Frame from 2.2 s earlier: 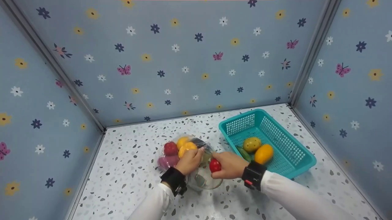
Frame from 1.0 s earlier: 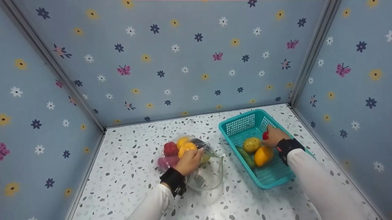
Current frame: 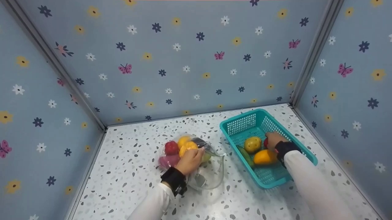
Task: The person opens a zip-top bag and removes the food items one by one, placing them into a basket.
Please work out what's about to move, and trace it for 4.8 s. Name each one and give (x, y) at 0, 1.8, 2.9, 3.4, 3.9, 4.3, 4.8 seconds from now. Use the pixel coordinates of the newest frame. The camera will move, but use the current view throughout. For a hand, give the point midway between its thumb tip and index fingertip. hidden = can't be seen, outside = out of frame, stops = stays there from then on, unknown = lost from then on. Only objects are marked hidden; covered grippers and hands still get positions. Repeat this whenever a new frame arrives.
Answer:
pale yellow-green pear: (206, 158) hidden hidden hidden (201, 175) (210, 163) (232, 147)
right hand: (262, 137) (198, 160) unknown

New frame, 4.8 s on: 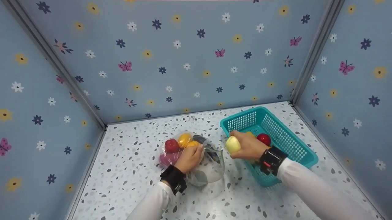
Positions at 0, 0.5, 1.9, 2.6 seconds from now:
pale yellow-green pear: (233, 145) (257, 152) (263, 170) (263, 170)
right hand: (225, 145) (251, 153) (243, 148) (202, 163)

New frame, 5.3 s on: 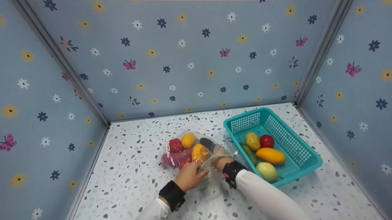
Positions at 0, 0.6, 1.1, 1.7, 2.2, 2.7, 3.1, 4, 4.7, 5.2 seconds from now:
dark purple eggplant: (208, 145) (205, 147) (202, 148) (218, 161) (243, 131) (266, 126) (273, 133) hidden (279, 146) (279, 146)
small orange-yellow pumpkin: (200, 153) (200, 153) (200, 153) (200, 153) (200, 153) (200, 153) (200, 153) (200, 153) (200, 153) (202, 163)
left hand: (201, 169) (201, 161) (199, 157) (194, 153) stops

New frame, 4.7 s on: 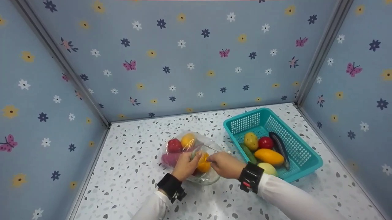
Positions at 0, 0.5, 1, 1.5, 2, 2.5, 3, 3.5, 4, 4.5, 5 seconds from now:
small orange-yellow pumpkin: (203, 163) (200, 164) (200, 163) (201, 165) (203, 167) (205, 168) (212, 163) (237, 140) (249, 144) (248, 150) hidden
right hand: (204, 160) (195, 156) (194, 159) (197, 163) (197, 164) (197, 165) (205, 160) (229, 136) (243, 141) (242, 146) (231, 142)

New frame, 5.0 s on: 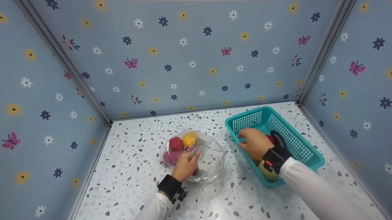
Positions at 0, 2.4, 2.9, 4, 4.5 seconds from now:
red bell pepper: (195, 172) hidden (201, 164) (218, 157) (248, 136)

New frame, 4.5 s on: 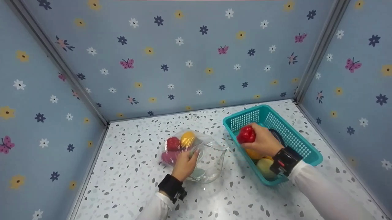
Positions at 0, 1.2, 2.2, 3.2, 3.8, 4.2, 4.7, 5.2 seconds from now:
red bell pepper: (246, 135) (278, 136) (280, 142) stops
left hand: (191, 153) (191, 152) (195, 158) (200, 164) (201, 162) (200, 162) (198, 161) (196, 159)
right hand: (240, 133) (273, 137) (230, 136) unknown

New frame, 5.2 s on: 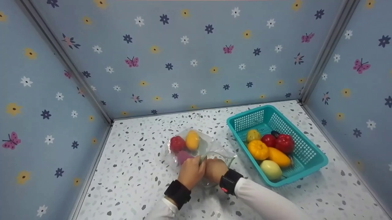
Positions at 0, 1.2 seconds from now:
purple sweet potato: (186, 159) (228, 162)
right hand: (201, 165) (230, 164)

